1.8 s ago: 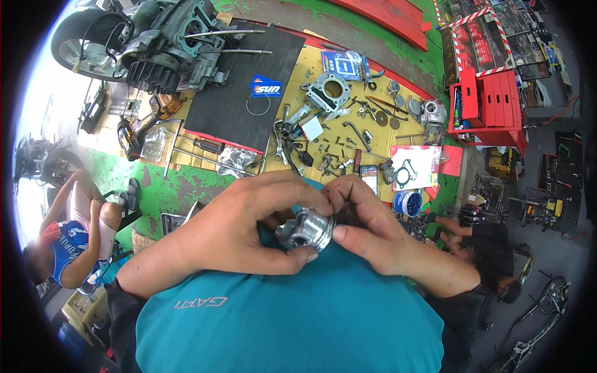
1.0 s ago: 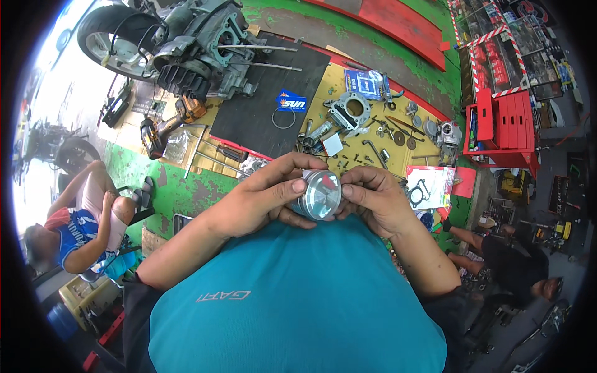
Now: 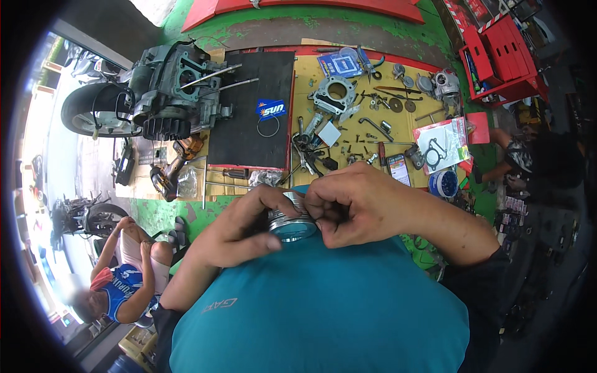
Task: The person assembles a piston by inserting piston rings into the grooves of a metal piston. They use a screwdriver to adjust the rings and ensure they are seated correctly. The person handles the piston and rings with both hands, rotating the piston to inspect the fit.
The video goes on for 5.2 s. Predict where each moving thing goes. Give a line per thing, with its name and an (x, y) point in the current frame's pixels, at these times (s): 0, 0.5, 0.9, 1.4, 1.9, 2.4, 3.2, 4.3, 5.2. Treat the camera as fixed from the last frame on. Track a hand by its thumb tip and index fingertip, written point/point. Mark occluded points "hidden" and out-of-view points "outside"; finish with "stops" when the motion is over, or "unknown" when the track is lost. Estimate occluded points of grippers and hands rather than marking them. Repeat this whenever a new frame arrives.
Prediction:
silver metal piston: (292, 220) (290, 220) (289, 220) (295, 225) (299, 227) (300, 228) (301, 230) (264, 227) (262, 221)
thin metal piston ring: (295, 227) (290, 224) (290, 224) (297, 229) (300, 229) (302, 231) (303, 232) (265, 225) (265, 217)
left hand: (279, 242)/(291, 211) (286, 227)/(283, 210) (285, 233)/(270, 215) (288, 238)/(274, 220) (295, 239)/(289, 221) (298, 241)/(292, 223) (298, 238)/(292, 224) (241, 222)/(247, 209) (242, 212)/(257, 202)
right hand: (325, 229)/(324, 218) (319, 224)/(316, 212) (322, 228)/(319, 218) (323, 234)/(325, 219) (326, 233)/(324, 218) (331, 227)/(324, 215) (331, 234)/(326, 219) (357, 175)/(361, 169) (377, 158)/(382, 156)

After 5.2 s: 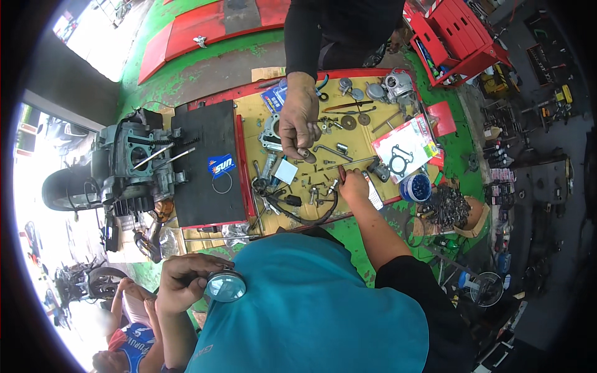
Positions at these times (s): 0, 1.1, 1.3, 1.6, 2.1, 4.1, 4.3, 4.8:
silver metal piston: (225, 284) (250, 282) (243, 286) (239, 288) (240, 289) (246, 297) stops
red-handled screwdriver: (342, 174) (369, 276) (276, 298) (258, 300) (237, 313) (265, 346) stops
thin metal piston ring: (227, 281) (250, 276) (242, 280) (238, 282) (238, 282) (246, 290) stops
left hand: (206, 280)/(217, 269) (234, 287)/(248, 261) (230, 289)/(241, 264) (227, 294)/(236, 267) (229, 294)/(238, 267) (238, 304)/(244, 277) stops
right hand: (341, 180)/(346, 177) (384, 275)/(392, 214) (312, 303)/(302, 259) (288, 312)/(296, 261) (282, 315)/(266, 285) (300, 322)/(274, 324) (302, 331)/(276, 319) (303, 332)/(274, 322)

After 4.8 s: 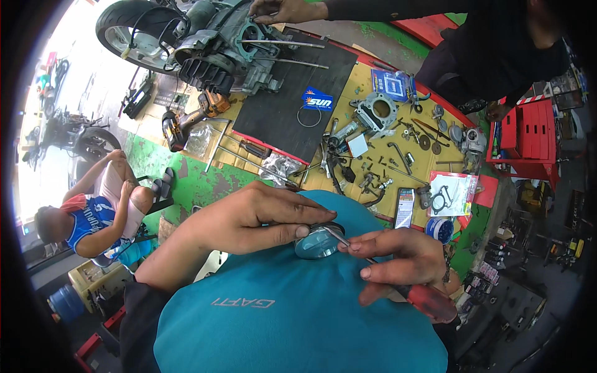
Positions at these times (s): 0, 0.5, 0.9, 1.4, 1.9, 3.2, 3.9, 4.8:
silver metal piston: (318, 241) (321, 240) (323, 240) (327, 240) (328, 244) (331, 244) (329, 235) (352, 217)
red-handled screwdriver: (407, 291) (413, 282) (425, 251) (415, 256) (417, 243) (416, 236) (445, 213) (374, 238)
left hand: (303, 238)/(326, 218) (291, 237)/(332, 216) (294, 236)/(333, 214) (294, 238)/(334, 217) (297, 243)/(335, 220) (302, 242)/(342, 222) (296, 240)/(348, 208) (340, 246)/(361, 208)
right hand: (361, 301)/(360, 278) (363, 304)/(363, 274) (375, 277)/(377, 248) (352, 260)/(350, 243) (354, 259)/(351, 237) (346, 254)/(342, 233) (416, 220)/(405, 206) (389, 227)/(366, 213)

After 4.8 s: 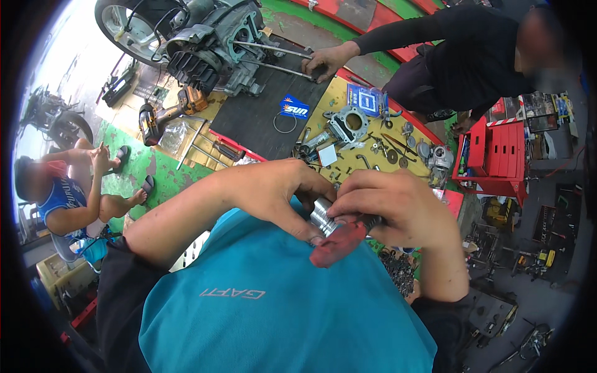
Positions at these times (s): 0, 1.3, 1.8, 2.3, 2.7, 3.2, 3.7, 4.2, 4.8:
silver metal piston: (326, 217) (315, 211) (266, 194) (232, 171) (234, 156) (236, 159) (240, 177) (252, 193) (291, 201)
red-handled screwdriver: (347, 237) (318, 234) (338, 86) (334, 77) (346, 84) (356, 102) (341, 115) (325, 82) (358, 201)
small dark metal part: hidden (314, 79) (314, 79) (316, 78) (317, 77) (333, 97) (333, 111) hidden hidden
left hand: (314, 244)/(334, 210) (300, 235)/(324, 214) (256, 209)/(277, 175) (221, 182)/(240, 156) (220, 169)/(244, 144) (221, 171)/(246, 146) (226, 190)/(249, 163) (250, 216)/(258, 169) (296, 227)/(299, 180)
right hand: (360, 227)/(340, 212) (352, 227)/(335, 209) (324, 94)/(331, 91) (315, 81)/(319, 78) (322, 81)/(325, 78) (338, 102)/(337, 100) (337, 115)/(341, 116) (317, 91)/(327, 86) (355, 204)/(363, 202)

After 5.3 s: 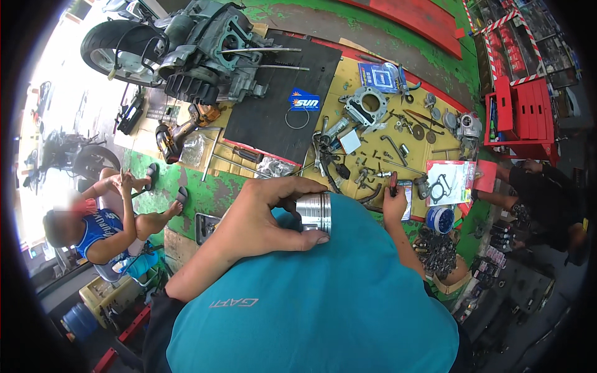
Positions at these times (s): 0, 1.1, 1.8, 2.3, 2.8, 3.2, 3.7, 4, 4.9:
silver metal piston: (312, 213) (275, 177) (209, 161) (207, 148) (215, 159) (226, 167) (232, 174) (243, 184) (228, 154)
thin metal piston ring: (297, 117) (297, 117) (295, 119) (306, 125) (280, 141) (264, 150) (236, 147) (253, 143) (243, 157)
left hand: (319, 238)/(322, 190) (284, 200)/(281, 155) (211, 178)/(212, 139) (218, 170)/(210, 119) (240, 183)/(205, 117) (255, 190)/(217, 123) (253, 191)/(234, 141) (256, 204)/(241, 152) (238, 178)/(228, 124)
right hand: (386, 189)/(393, 188) (378, 154)/(384, 147) (295, 131)/(298, 127) (307, 129)/(311, 126) (300, 145)/(293, 129) (288, 155)/(285, 137) (239, 169)/(240, 141) (248, 142)/(259, 153) (265, 187)/(255, 162)

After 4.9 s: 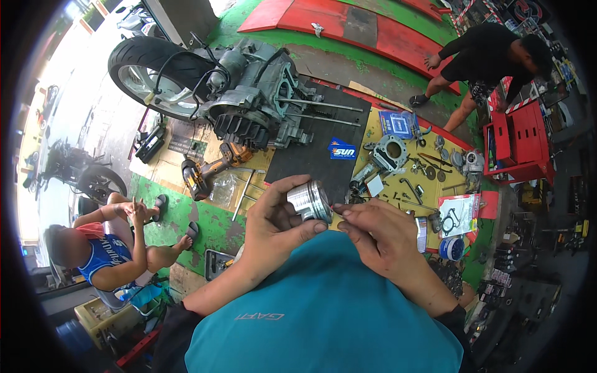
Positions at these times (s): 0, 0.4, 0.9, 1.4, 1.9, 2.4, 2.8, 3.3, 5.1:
silver metal piston: (309, 202) (312, 197) (318, 195) (319, 194) (324, 197) (332, 208) (329, 212) (329, 228) (331, 252)
thin metal piston ring: (334, 207) (334, 206) (326, 204) (324, 200) (327, 200) (323, 208) (317, 213) (310, 231) (325, 254)
left hand: (321, 224)/(306, 175) (309, 200)/(304, 168) (317, 196)/(313, 170) (327, 201)/(317, 165) (340, 222)/(326, 171) (341, 234)/(334, 188) (335, 229)/(338, 190) (332, 242)/(344, 208) (314, 265)/(347, 227)
right hand: (343, 231)/(344, 211) (343, 228)/(342, 215) (348, 226)/(343, 214) (349, 221)/(347, 211) (347, 223)/(354, 207) (352, 201)/(346, 188) (348, 196)/(340, 185) (353, 218)/(340, 210) (354, 234)/(346, 229)

